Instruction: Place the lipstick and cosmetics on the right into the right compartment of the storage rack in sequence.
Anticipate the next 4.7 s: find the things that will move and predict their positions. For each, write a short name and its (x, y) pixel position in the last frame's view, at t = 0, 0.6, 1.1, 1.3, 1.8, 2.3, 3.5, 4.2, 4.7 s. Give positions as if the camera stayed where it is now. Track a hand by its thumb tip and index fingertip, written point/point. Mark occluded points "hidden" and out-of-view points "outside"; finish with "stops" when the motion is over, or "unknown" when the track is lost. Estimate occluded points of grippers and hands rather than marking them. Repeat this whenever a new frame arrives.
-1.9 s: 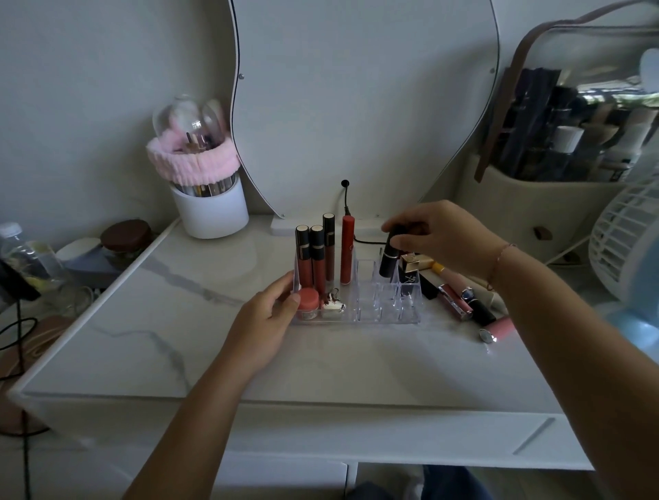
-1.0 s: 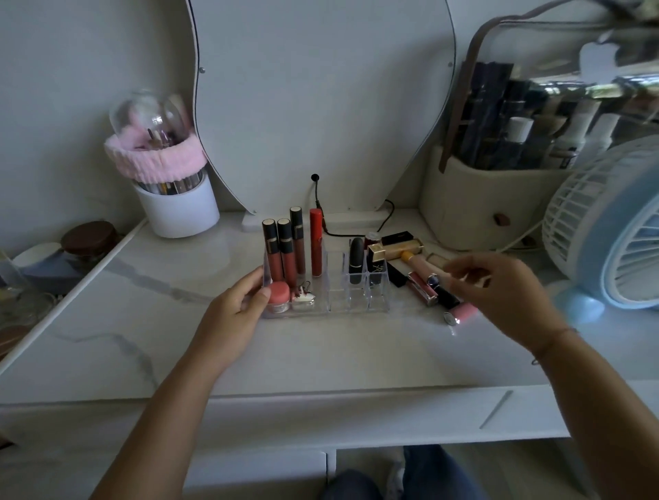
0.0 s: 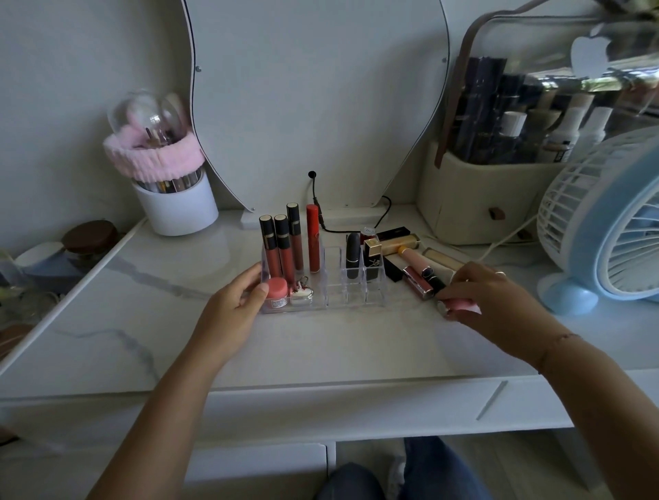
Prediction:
pink lipstick with silver end: (457, 304) (359, 227) (326, 236) (331, 249) (333, 259) stops
white lip balm stick: hidden hidden hidden (472, 286) (472, 286) (472, 286) (461, 233) (356, 217) (354, 224)
right hand: (445, 312)/(433, 296) (358, 217)/(358, 210) (319, 231)/(324, 222) (327, 242)/(330, 233) (328, 256)/(333, 244) (330, 253)/(332, 241) (469, 236)/(473, 223) (363, 206)/(361, 198) (358, 201)/(345, 196)

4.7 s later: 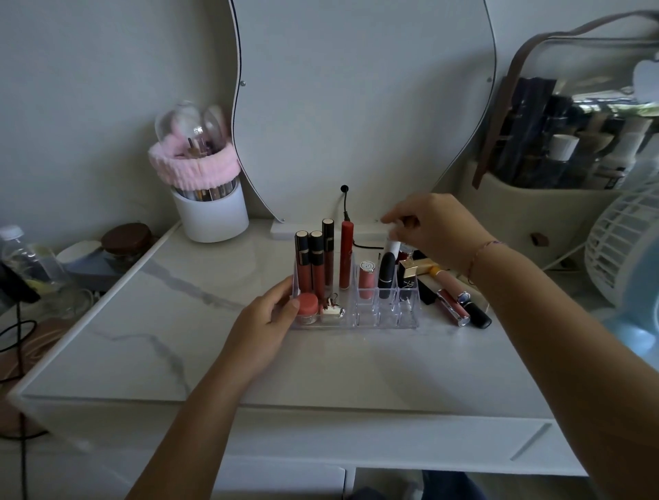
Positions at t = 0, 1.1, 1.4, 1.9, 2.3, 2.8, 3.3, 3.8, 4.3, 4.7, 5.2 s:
white lip balm stick: (393, 245) (373, 255) (374, 256) (375, 257) (367, 255) (369, 257) (371, 252) (373, 246) (369, 285) (368, 300) (369, 298)
right hand: (395, 220)/(382, 214) (370, 245)/(368, 242) (372, 249)/(366, 244) (369, 244)/(364, 243) (355, 238)/(357, 244) (366, 251)/(354, 242) (352, 257)/(361, 251) (374, 227)/(367, 223) (367, 262)/(362, 250) (364, 270)/(358, 259) (453, 252)/(450, 241)

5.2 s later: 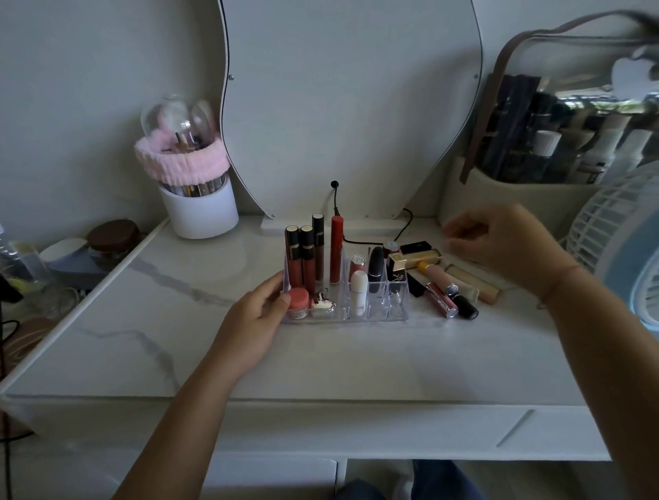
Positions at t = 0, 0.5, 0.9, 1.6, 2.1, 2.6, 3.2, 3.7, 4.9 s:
peach lip tint tube: (441, 279) (443, 278) (436, 244) (356, 252) (356, 253) (373, 247) hidden hidden hidden
pink lip gloss in clear case: (441, 300) (441, 300) (441, 300) (441, 300) (441, 300) (441, 300) (442, 296) (447, 284) (366, 233)
right hand: (442, 246)/(438, 235) (436, 283)/(456, 273) (428, 239)/(443, 247) (350, 250)/(345, 241) (351, 249)/(342, 244) (362, 233)/(354, 231) (433, 301)/(452, 295) (449, 288)/(460, 290) (361, 218)/(350, 212)

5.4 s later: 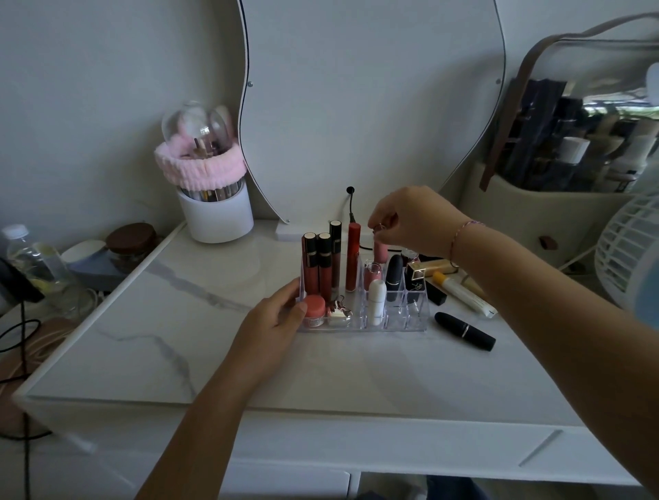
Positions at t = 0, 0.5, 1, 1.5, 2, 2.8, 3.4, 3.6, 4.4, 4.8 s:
pink lip gloss in clear case: (381, 245) (384, 248) (385, 249) (383, 257) (383, 263) stops
black lipstick with silver band: (464, 331) (464, 331) (464, 331) (464, 331) (464, 331) (433, 307) (399, 301) stops
white tube with orange cap: (464, 295) (464, 295) (464, 295) (464, 295) (464, 295) (464, 295) (464, 295) (469, 291) (483, 279) (403, 213)
right hand: (375, 229)/(367, 223) (375, 227)/(374, 225) (373, 228)/(365, 224) (374, 238)/(372, 233) (391, 227)/(390, 227) (424, 302)/(422, 286) (391, 301)/(398, 279) (431, 294)/(437, 278) (483, 280)/(486, 291) (417, 192)/(410, 201)

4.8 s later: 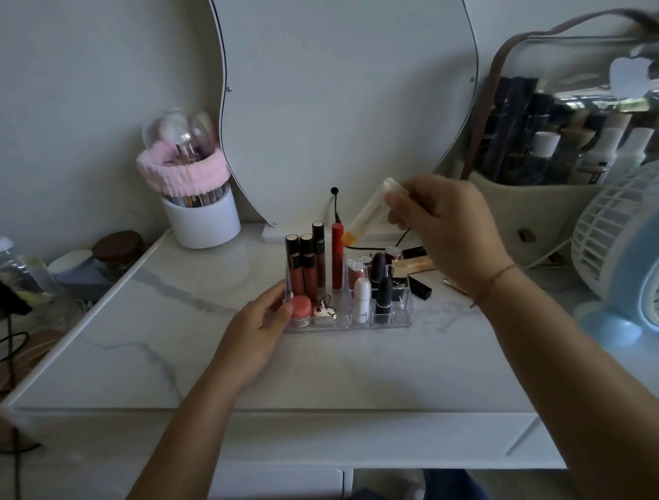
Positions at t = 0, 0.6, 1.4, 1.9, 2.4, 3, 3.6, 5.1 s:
white tube with orange cap: (372, 211) (330, 268) (331, 262) stops
gold square lipstick: hidden hidden (464, 285) (465, 277) (408, 282) (405, 296) (396, 302) (396, 302)
amber gold lip gloss: (417, 265) (417, 265) (417, 265) (417, 265) (417, 265) (417, 265) (413, 261) (337, 253)
right hand: (389, 191)/(384, 200) (335, 238)/(338, 240) (457, 275)/(462, 269) (457, 272)/(459, 261) (404, 290)/(405, 272) (404, 300)/(407, 284) (397, 262)/(395, 253) (335, 247)/(332, 231)

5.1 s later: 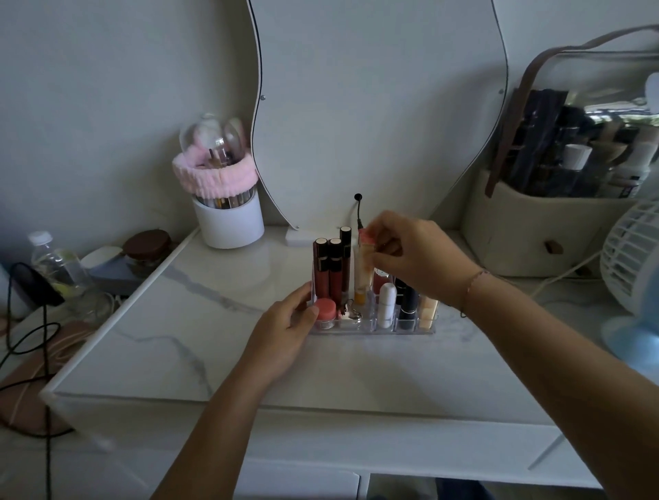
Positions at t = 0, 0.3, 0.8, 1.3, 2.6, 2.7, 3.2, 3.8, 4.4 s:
amber gold lip gloss: (367, 258) (359, 274) (362, 288) stops
concealer with black cap: (445, 295) (445, 295) (445, 295) (445, 295) (386, 230) (372, 236) (354, 259) (349, 267) (354, 270)
left hand: (316, 303)/(332, 280) (316, 304)/(328, 279) (316, 304)/(324, 281) (317, 303)/(327, 278) (317, 302)/(328, 278) (317, 303)/(327, 278) (315, 305)/(314, 278) (313, 306)/(320, 281) (317, 304)/(324, 280)
right hand: (365, 252)/(362, 236) (357, 258)/(354, 245) (358, 270)/(356, 261) (410, 226)/(408, 218) (398, 213)/(394, 202) (378, 220)/(375, 212) (355, 244)/(352, 231) (349, 245)/(346, 237) (347, 246)/(344, 239)

